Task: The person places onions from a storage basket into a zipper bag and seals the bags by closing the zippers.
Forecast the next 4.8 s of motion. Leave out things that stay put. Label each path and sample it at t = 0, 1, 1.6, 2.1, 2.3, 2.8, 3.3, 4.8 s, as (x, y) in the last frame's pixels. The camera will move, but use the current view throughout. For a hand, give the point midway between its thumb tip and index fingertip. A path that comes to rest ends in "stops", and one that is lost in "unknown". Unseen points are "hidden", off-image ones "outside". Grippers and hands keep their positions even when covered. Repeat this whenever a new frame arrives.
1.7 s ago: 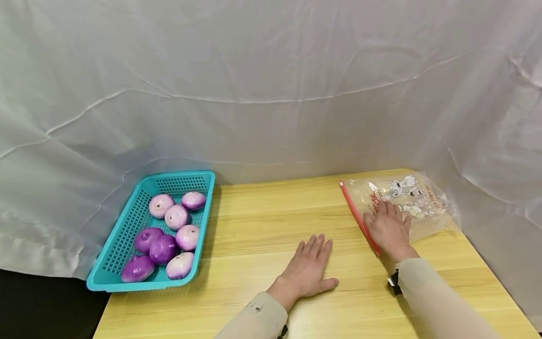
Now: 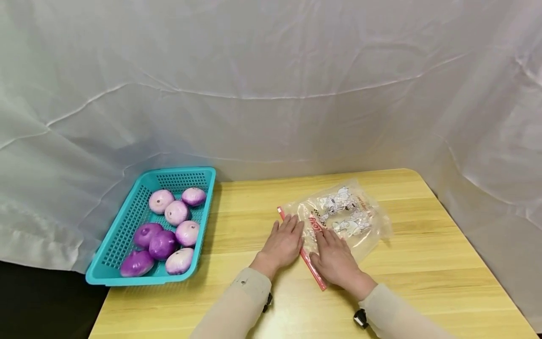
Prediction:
clear zipper bag with red seal: (335, 226) (335, 237) (336, 235) (336, 235) (336, 235) (335, 235) (323, 230) (280, 227)
left hand: (305, 229) (292, 230) (280, 241) (280, 241) (280, 241) (283, 233) (284, 224) (260, 203)
right hand: (317, 241) (305, 248) (294, 240) (292, 241) (293, 241) (296, 232) (307, 215) (306, 201)

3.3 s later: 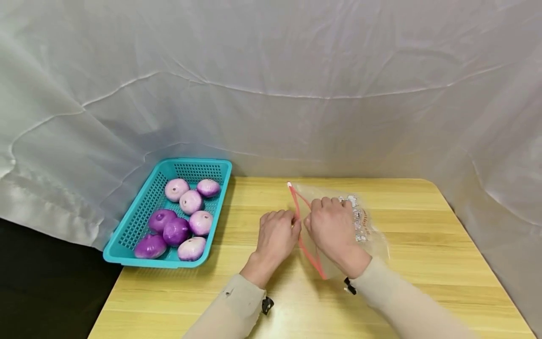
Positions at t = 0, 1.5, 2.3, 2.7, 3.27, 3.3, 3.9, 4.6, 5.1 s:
clear zipper bag with red seal: (339, 231) (299, 221) (296, 219) (303, 221) (306, 221) stops
left hand: (297, 223) (278, 198) (258, 199) (271, 202) (273, 198) (274, 198) (274, 197) (268, 199) (268, 195)
right hand: (321, 215) (323, 201) (343, 199) (338, 199) (341, 195) (340, 195) (340, 200) (337, 201) (335, 202)

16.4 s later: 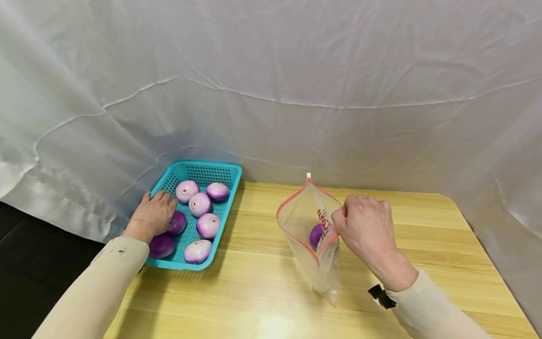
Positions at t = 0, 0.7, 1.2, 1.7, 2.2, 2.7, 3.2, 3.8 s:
purple onion with pale underside: (175, 222) (177, 220) (176, 214) (177, 209) (178, 205) (181, 200) (186, 192) (206, 181)
left hand: (177, 213) (175, 219) (175, 213) (177, 209) (177, 205) (179, 201) (183, 193) (201, 182)

